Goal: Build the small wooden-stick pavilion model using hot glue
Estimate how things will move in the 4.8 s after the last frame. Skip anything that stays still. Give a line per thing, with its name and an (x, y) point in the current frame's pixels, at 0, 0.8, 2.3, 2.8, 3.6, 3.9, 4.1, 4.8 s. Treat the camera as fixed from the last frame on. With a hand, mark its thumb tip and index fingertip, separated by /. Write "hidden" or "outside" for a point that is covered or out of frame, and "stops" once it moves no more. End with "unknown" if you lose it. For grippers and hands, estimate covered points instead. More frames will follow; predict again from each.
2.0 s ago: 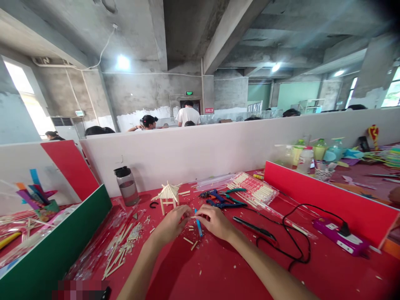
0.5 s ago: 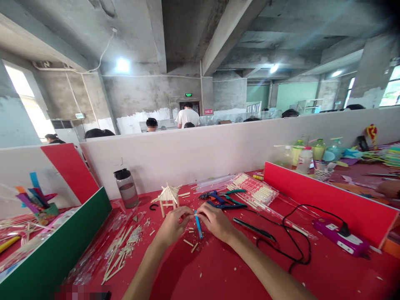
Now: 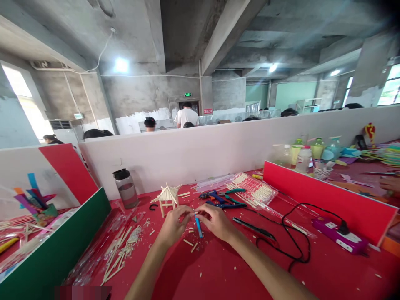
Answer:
short wooden stick piece: (193, 214) (195, 213) (194, 216) (195, 222) (193, 217) (195, 214) stops
left hand: (174, 211)/(177, 212) (175, 211)/(179, 210) (176, 214)/(177, 217) (168, 211)/(169, 214) (171, 212)/(172, 215) stops
right hand: (179, 213)/(176, 211) (181, 211)/(178, 211) (180, 212)/(179, 214) (178, 221)/(179, 222) (177, 220)/(175, 216) stops

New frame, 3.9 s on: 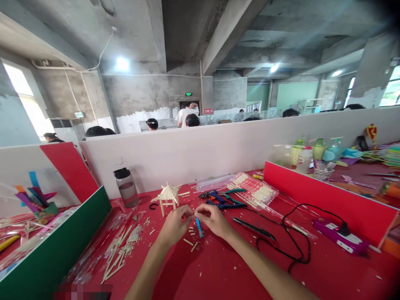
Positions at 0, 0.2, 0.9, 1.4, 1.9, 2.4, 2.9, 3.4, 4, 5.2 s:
left hand: (174, 214)/(175, 217) (175, 213)/(175, 217) (173, 211)/(173, 216) (175, 213)/(181, 211) (169, 228)/(173, 229) (169, 225)/(172, 227) (174, 209)/(178, 210) (175, 209)/(177, 211) (176, 210)/(178, 212) (176, 211)/(180, 212)

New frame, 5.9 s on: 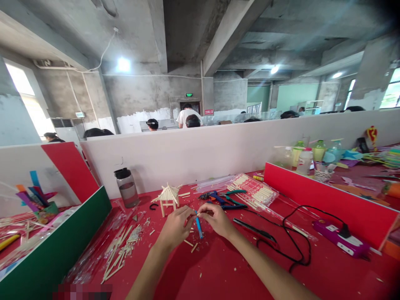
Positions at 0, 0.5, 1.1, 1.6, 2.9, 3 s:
blue-handled cutting pliers: (217, 203) (217, 203) (217, 203) (217, 203) (219, 217) (220, 219)
left hand: (176, 215)/(179, 216) (174, 215)/(176, 218) (167, 222)/(169, 226) (177, 211)/(180, 210) (174, 209)/(173, 206) (174, 210)/(174, 206)
right hand: (180, 211)/(180, 213) (179, 214)/(179, 215) (181, 210)/(183, 212) (181, 209)/(181, 210) (195, 205)/(199, 193) (194, 206)/(198, 194)

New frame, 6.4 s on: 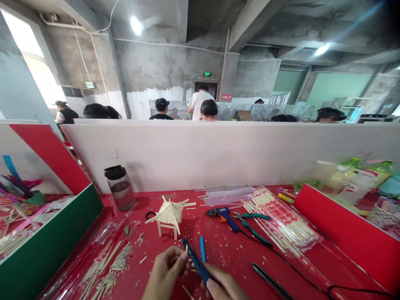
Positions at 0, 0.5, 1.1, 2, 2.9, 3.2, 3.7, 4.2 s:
left hand: (172, 249)/(172, 261) (171, 249)/(171, 261) (172, 251)/(169, 264) (170, 251)/(167, 265) stops

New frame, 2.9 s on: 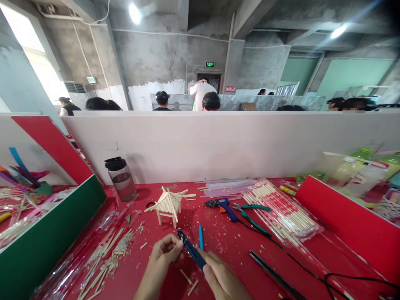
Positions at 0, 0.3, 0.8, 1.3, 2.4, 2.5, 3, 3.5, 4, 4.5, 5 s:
blue-handled cutting pliers: (193, 252) (193, 252) (192, 252) (193, 252) (193, 253) (193, 253) (193, 252) (191, 259) (195, 263) (197, 257) (200, 253)
short wooden stick piece: (181, 239) (182, 240) (182, 241) (182, 241) (181, 240) (181, 240) (181, 240) (178, 249) (181, 254) (183, 245) (185, 238)
left hand: (167, 239)/(162, 249) (166, 240)/(162, 248) (168, 239)/(160, 248) (169, 240)/(162, 249) (168, 240)/(162, 249) (168, 240)/(162, 249) (167, 240)/(162, 246) (163, 250)/(163, 244) (165, 252)/(165, 251) (167, 244)/(161, 235) (170, 235)/(165, 229)
right hand: (184, 260)/(177, 246) (185, 259)/(177, 246) (185, 261)/(177, 247) (186, 260)/(177, 247) (185, 263)/(176, 248) (185, 263)/(176, 248) (185, 261)/(176, 249) (186, 269)/(175, 254) (191, 270)/(178, 256) (190, 263)/(178, 246) (192, 257)/(179, 242)

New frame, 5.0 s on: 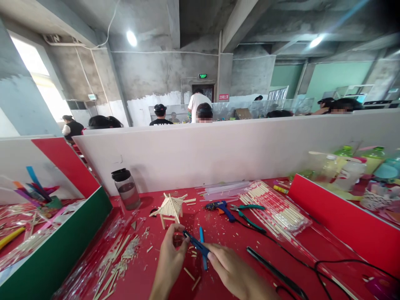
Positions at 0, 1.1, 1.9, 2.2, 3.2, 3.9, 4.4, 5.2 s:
blue-handled cutting pliers: (198, 246) (204, 253) (201, 248) (201, 246) (202, 248) stops
short wooden stick piece: (186, 236) (189, 239) (188, 238) (191, 239) (190, 241) (189, 240) (190, 240) (190, 244)
left hand: (172, 233)/(167, 229) (169, 244)/(172, 232) (172, 240)/(175, 244) (174, 238)/(176, 247) (177, 239)/(176, 250) (173, 242)/(174, 247) (173, 243)/(176, 245) (174, 244)/(174, 254)
right hand: (191, 249)/(180, 239) (195, 255)/(189, 249) (195, 260)/(186, 242) (194, 257)/(185, 240) (194, 257)/(184, 243) (193, 257)/(183, 245) (192, 258)/(183, 245) (191, 262)/(184, 248)

